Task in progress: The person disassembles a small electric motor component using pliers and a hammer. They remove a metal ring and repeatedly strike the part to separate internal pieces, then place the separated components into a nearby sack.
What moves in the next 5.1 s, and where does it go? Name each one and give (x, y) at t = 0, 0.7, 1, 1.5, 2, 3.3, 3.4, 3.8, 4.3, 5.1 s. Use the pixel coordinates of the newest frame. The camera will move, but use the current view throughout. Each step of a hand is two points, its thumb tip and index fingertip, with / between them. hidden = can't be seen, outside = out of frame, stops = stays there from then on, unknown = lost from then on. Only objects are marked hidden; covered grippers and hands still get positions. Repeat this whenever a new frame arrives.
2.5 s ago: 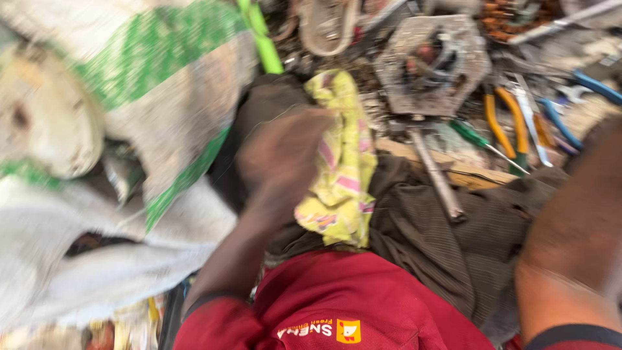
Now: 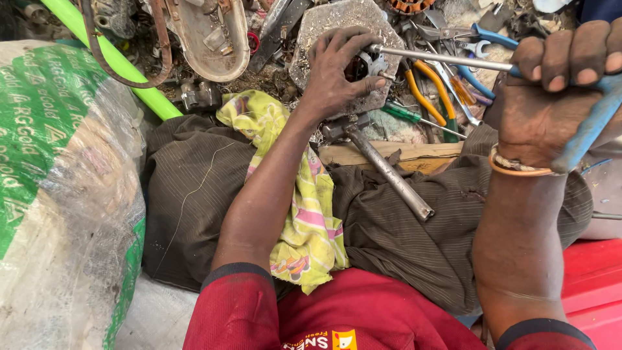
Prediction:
blue T-handle socket wrench: hidden hidden (461, 102) (490, 11) (496, 14) (495, 18) (493, 24) (493, 35) (494, 17) (501, 26)
motor stator with housing: (354, 66) (349, 68) (348, 69) (346, 69) (347, 59) (339, 58) stops
left hand: (384, 95)/(374, 44) (380, 95)/(357, 20) (377, 93)/(356, 16) (383, 96)/(348, 11) (383, 100)/(345, 7) (376, 95)/(330, 14) stops

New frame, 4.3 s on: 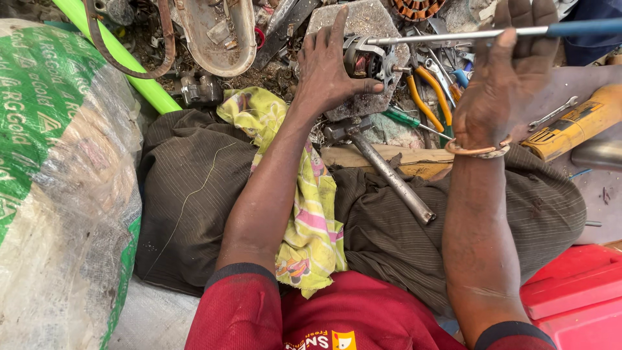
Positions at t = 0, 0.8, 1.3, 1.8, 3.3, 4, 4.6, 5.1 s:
blue T-handle socket wrench: (517, 32) (520, 41) (523, 34) (526, 48) (446, 85) stops
motor stator with housing: (352, 58) (352, 59) (352, 57) (357, 65) (364, 66) stops
long thin bolt: hidden hidden hidden hidden (374, 45) (380, 47) (414, 32) hidden
left hand: (382, 97)/(343, 11) (383, 97)/(345, 11) (381, 97)/(345, 11) (384, 98)/(358, 22) (384, 98)/(361, 12) (382, 99)/(361, 14) (381, 99)/(363, 22) (389, 92)/(396, 46)
right hand: (505, 34)/(535, 11) (496, 37)/(512, 21) (499, 33)/(541, 9) (577, 30)/(580, 18) (387, 41)/(374, 41) (393, 51)/(383, 39) (432, 37)/(415, 29) (255, 166)/(248, 139)

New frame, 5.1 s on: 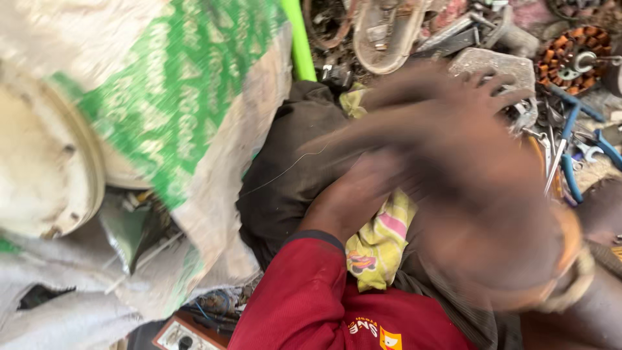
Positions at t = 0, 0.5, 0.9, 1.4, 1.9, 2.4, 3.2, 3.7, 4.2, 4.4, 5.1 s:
motor stator with housing: (474, 110) (472, 110) (471, 111) (490, 117) (459, 89) (424, 42) stops
silver motor end bracket: (496, 119) (495, 118) (494, 117) (538, 123) (549, 114) (548, 107) (480, 91) (474, 99) (478, 116) (477, 114) (482, 109)
motor rotor with black fan: hidden hidden hidden (526, 121) (522, 102) (515, 106) (471, 97) (472, 107) (472, 120) (471, 120) (475, 115)
metal-handled hammer: (458, 204) (458, 204) (458, 204) (458, 204) (458, 204) (458, 204) (458, 204) (456, 213) (459, 215) (505, 236) (582, 139)
left hand: (487, 139)/(516, 101) (465, 133)/(510, 89) (445, 128)/(502, 70) (469, 161)/(518, 70) (466, 45)/(459, 50) (515, 125)/(505, 92) (488, 72)/(484, 59) (476, 129)/(460, 79) (466, 145)/(488, 88) (460, 147)/(484, 81) (462, 144)/(488, 72)
right hand: (413, 140)/(413, 117) (505, 123)/(535, 90) (458, 129)/(516, 96) (518, 125)/(556, 107) (527, 129)/(586, 94) (548, 116)/(576, 90) (459, 121)/(501, 80) (423, 183)/(442, 187) (433, 182)/(435, 179) (474, 209)/(484, 194) (540, 160)/(566, 150)

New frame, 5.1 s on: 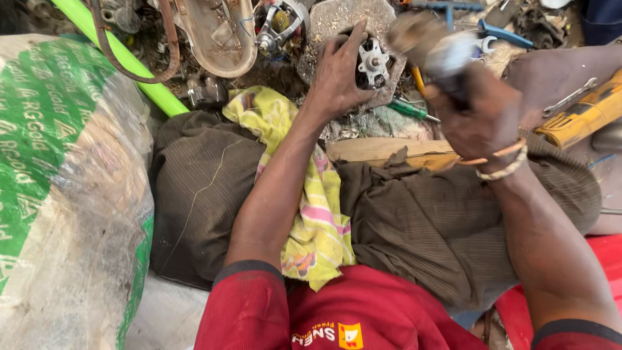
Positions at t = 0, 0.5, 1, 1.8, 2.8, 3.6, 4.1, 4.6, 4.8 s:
silver motor end bracket: (373, 62) (369, 70) (365, 75) (376, 73) (369, 68) (366, 64) (370, 71) (371, 68) (363, 69)
motor rotor with black fan: (370, 71) (366, 77) hidden hidden (361, 74) (357, 72) (360, 73) (362, 75) (361, 70)
metal-handled hammer: (442, 63) (471, 37) (484, 48) (478, 58) (451, 63) (442, 68) (411, 61) (436, 67) (413, 71)
left hand: (374, 102)/(358, 27) (376, 103)/(355, 27) (379, 107)/(356, 46) (380, 100)/(366, 60) (354, 89)/(351, 59) (356, 94)/(354, 58) (360, 94)/(358, 53) (358, 89)/(350, 53) (357, 90)/(351, 54)
right hand: (428, 94)/(447, 73) (437, 65)/(451, 43) (456, 71)/(476, 47) (455, 77)/(476, 51) (431, 88)/(446, 65) (417, 94)/(432, 67) (401, 85)/(416, 58) (419, 91)/(433, 83) (411, 89)/(426, 80)

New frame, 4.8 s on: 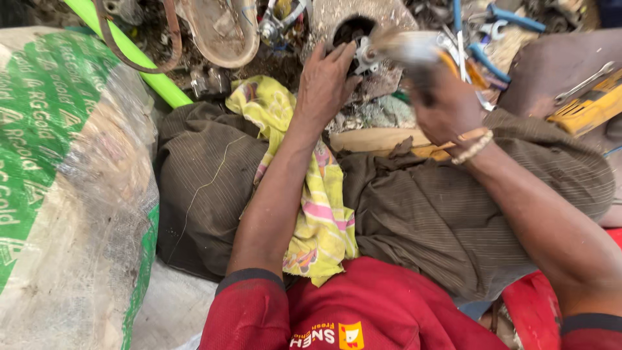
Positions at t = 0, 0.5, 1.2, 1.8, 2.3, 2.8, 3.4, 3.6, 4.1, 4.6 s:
silver motor end bracket: (366, 55) (369, 34) (405, 55) (419, 59) (367, 37) (361, 39) (366, 41) (365, 50) (368, 49) (370, 52)
motor rotor with black fan: (365, 56) (362, 42) (409, 88) (428, 98) (391, 60) (380, 43) (373, 49) (367, 57) stops
metal-handled hammer: (416, 58) (473, 37) (451, 174) (451, 174) (451, 174) (451, 174) (435, 125) (450, 125) (474, 105) (432, 47)
left hand: (361, 77)/(354, 40) (363, 60)/(346, 29) (398, 91)/(383, 19) (403, 91)/(400, 41) (387, 57)/(370, 19) (389, 57)/(350, 27) (368, 57)/(363, 9) (354, 85)/(368, 12) (357, 88)/(356, 12) (359, 89)/(360, 20)
right hand: (416, 76)/(432, 66) (458, 62)/(462, 60) (387, 103)/(399, 72) (405, 112)/(414, 88) (411, 81)/(403, 67) (391, 87)/(418, 23) (388, 110)/(414, 98) (412, 103)/(414, 103) (453, 78)/(465, 53) (415, 73)/(439, 40)

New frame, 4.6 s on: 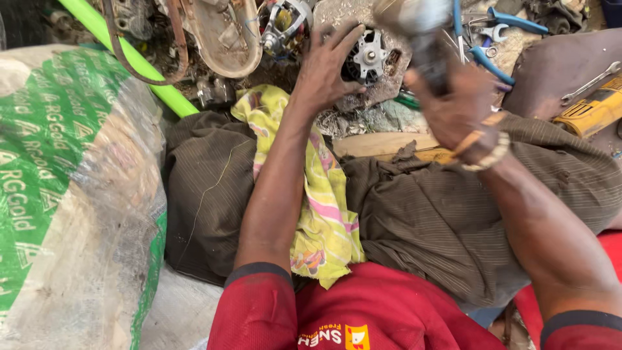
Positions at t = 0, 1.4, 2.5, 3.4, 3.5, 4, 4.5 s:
silver motor end bracket: (369, 55) (356, 45) (365, 54) (369, 58) (370, 65) (372, 65) (348, 37)
motor rotor with black fan: (367, 62) (355, 53) (357, 61) (356, 58) (362, 71) (364, 70) (357, 64)
metal-handled hammer: (426, 44) (437, 32) (407, 37) (404, 42) (441, 32) (437, 32) (441, 103)
left hand: (361, 92)/(359, 25) (357, 86)/(345, 16) (366, 91)/(346, 18) (369, 86)/(347, 13) (371, 87)/(347, 13) (373, 88)/(355, 15) (359, 61)/(330, 17)
right hand: (413, 72)/(435, 40) (421, 67)/(447, 27) (403, 68)/(423, 37) (426, 81)/(435, 66) (436, 66)/(456, 37) (430, 58)/(456, 26) (424, 79)/(423, 89)

